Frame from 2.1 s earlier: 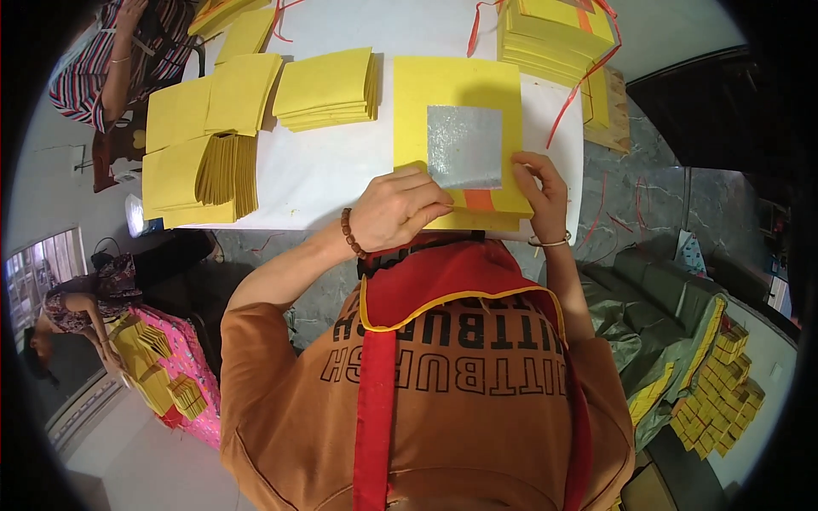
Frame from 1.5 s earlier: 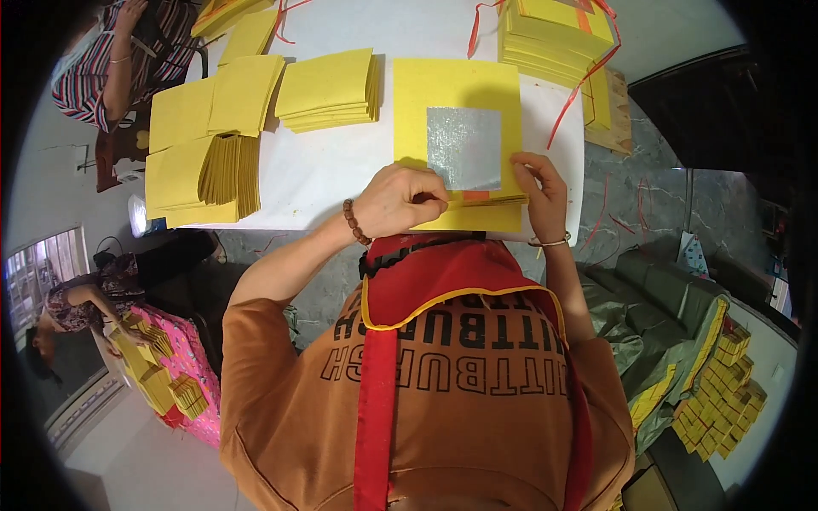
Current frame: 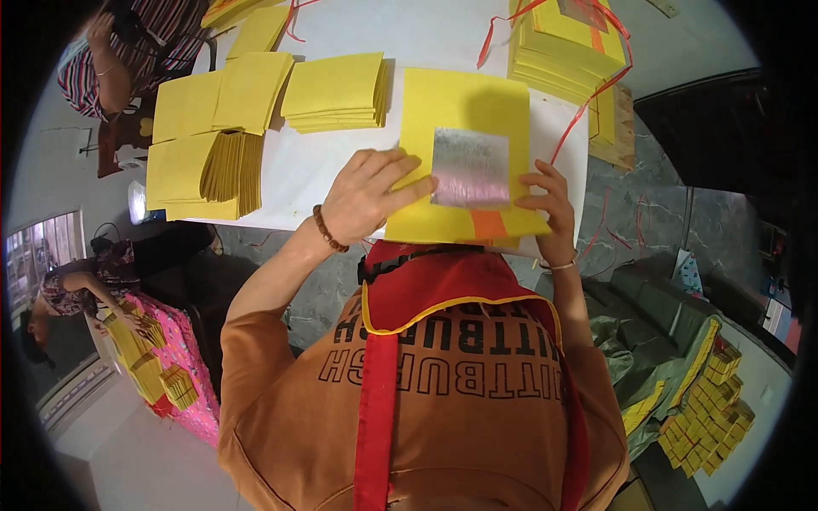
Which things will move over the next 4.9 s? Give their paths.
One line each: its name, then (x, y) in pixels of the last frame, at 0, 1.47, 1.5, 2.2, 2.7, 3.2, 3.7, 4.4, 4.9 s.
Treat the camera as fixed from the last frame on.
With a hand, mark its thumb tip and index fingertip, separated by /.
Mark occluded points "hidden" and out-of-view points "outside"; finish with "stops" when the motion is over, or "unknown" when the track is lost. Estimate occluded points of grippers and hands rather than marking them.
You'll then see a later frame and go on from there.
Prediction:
yellow joss paper packet: (465, 160) (464, 181) (463, 181) (464, 178) (468, 146) (340, 90) (341, 92) (332, 82) (332, 82)
left hand: (401, 201)/(430, 180) (465, 200)/(484, 161) (464, 199)/(483, 160) (470, 216)/(481, 162) (443, 173)/(467, 144) (326, 111)/(346, 86) (347, 131)/(346, 96) (433, 234)/(453, 194) (442, 226)/(438, 219)
right hand: (517, 211)/(519, 199) (508, 180)/(521, 163) (507, 180)/(521, 162) (474, 234)/(483, 196) (566, 194)/(559, 162) (540, 194)/(535, 178) (536, 192)/(531, 178) (522, 189)/(520, 176) (513, 192)/(517, 175)

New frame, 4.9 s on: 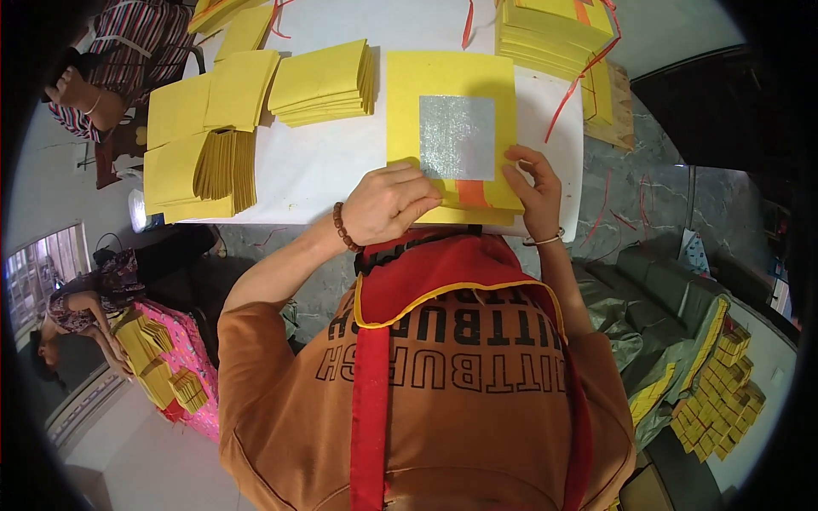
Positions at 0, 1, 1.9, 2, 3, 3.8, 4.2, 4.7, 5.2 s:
yellow joss paper packet: (452, 132) (452, 126) (457, 157) (454, 155) (452, 154) (424, 66) (323, 80) (326, 81) (313, 67)
left hand: (434, 207)/(429, 200) (425, 196)/(429, 182) (409, 161)/(405, 154) (409, 150)/(406, 145) (454, 175)/(460, 135) (380, 111)/(400, 67) (320, 108)/(333, 81) (329, 118)/(335, 81) (388, 156)/(396, 135)
right hand: (507, 170)/(510, 153) (501, 191)/(500, 174) (495, 176)/(502, 154) (499, 167)/(507, 138) (479, 198)/(485, 160) (581, 148)/(587, 110) (540, 150)/(553, 117) (518, 155)/(518, 137) (528, 153)/(503, 144)

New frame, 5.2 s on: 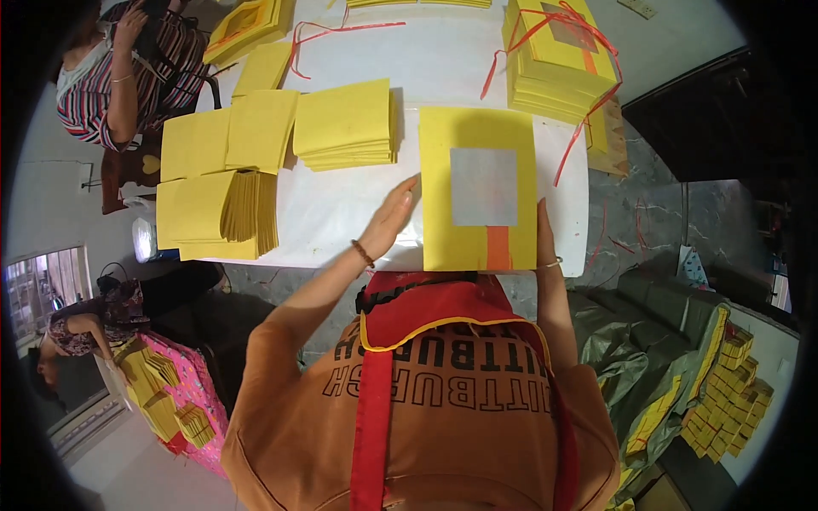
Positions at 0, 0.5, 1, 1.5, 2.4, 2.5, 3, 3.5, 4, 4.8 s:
yellow joss paper packet: (478, 188) (491, 174) (494, 177) (494, 177) (491, 174) (491, 174) (490, 173) (489, 171) (490, 171) (495, 181)
stack of silver-foil joss paper sheets: (478, 192) (491, 178) stops
left hand: (415, 203)/(419, 183) (432, 184)/(438, 174) (426, 190)/(429, 176) (487, 263)/(496, 218) (488, 244)/(491, 238) (487, 243)/(490, 237) (486, 234)/(483, 234) (485, 226)/(483, 228) (483, 227)/(480, 231) (446, 218)/(479, 198)
right hand: (540, 197)/(516, 189) (548, 180)/(520, 174) (579, 194)/(563, 158) (574, 213)/(557, 170) (552, 202)/(535, 215) (554, 202)/(535, 215) (566, 196)/(531, 209) (565, 198)/(532, 209) (569, 196)/(532, 207) (539, 226)/(542, 211)

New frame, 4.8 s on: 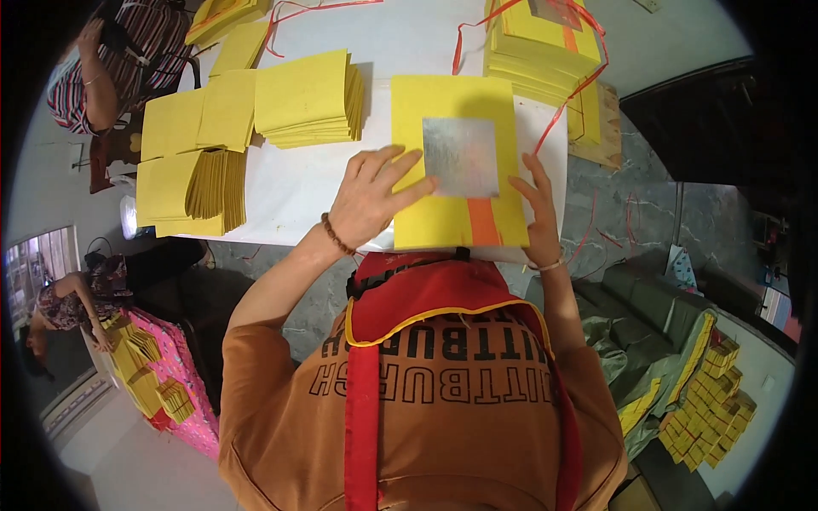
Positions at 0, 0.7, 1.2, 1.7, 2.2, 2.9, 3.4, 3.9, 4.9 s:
yellow joss paper packet: (456, 160) (458, 181) (459, 182) (458, 191) (466, 177) (321, 96) (333, 99) (325, 109) hidden
stack of folded yellow paper: (308, 101) (308, 101) (308, 101) (308, 101) (308, 101) (317, 109) (331, 109) (324, 117) (363, 53)
left hand: (398, 198)/(431, 178) (419, 180)/(414, 174) (445, 190)/(455, 158) (458, 212)/(474, 175) (465, 205)/(481, 170) (310, 121)/(318, 90) (299, 106)/(292, 116) (293, 113)/(301, 119) (353, 84)/(314, 43)
right hand: (501, 209)/(504, 194) (500, 194)/(505, 170) (497, 189)/(504, 167) (470, 239)/(484, 201) (537, 185)/(528, 166) (332, 82)/(360, 81) (347, 102)/(368, 98) (356, 102)/(359, 102) (404, 74)/(408, 17)

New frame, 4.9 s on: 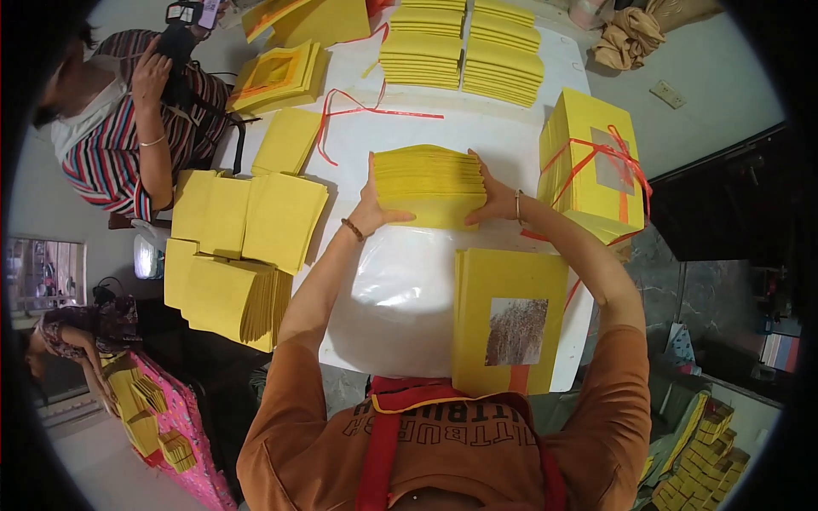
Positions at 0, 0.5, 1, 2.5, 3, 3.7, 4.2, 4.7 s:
stack of folded yellow paper: (428, 185) (434, 175) (430, 129) (454, 169) (493, 210) (567, 305) (549, 305) (536, 281)
left hand: (413, 215)/(374, 154) (413, 207)/(401, 162) (423, 150)/(382, 115) (449, 217)/(421, 155) (478, 229)/(479, 181) (523, 301)/(517, 246) (496, 291)/(497, 247) (497, 280)/(493, 247)
right hand: (466, 218)/(473, 146) (464, 211)/(468, 157) (463, 159)/(450, 148) (461, 218)/(453, 166) unknown

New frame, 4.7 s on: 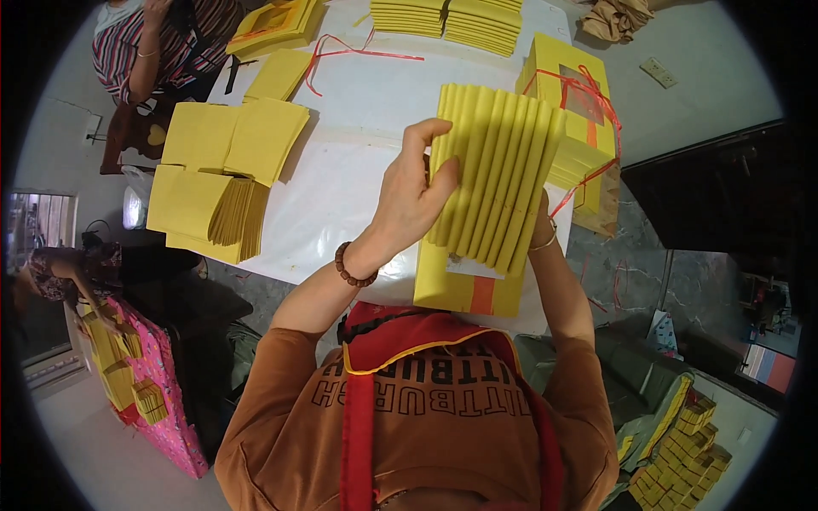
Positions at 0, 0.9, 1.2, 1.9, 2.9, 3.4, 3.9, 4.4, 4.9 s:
stack of folded yellow paper: (493, 176) (495, 170) (495, 170) (472, 158) (464, 93) (441, 93) (398, 61) (358, 54) (390, 42)
folded yellow paper packet: hidden hidden hidden (500, 165) (494, 133) (509, 135) (512, 155) stops
left hand: (449, 163)/(445, 132) (471, 178)/(467, 137) (479, 188)/(465, 136) (449, 172)/(423, 108) (469, 95)/(443, 42) (429, 71)/(429, 67) (383, 50)/(392, 53) (337, 45)/(341, 47) (383, 42)/(383, 57)
right hand: (532, 184)/(489, 169) (530, 179)/(489, 167) (529, 181)/(487, 166) (493, 175)/(472, 161) (495, 137)/(475, 116) (527, 142)/(506, 127) (533, 161)/(519, 149) stops

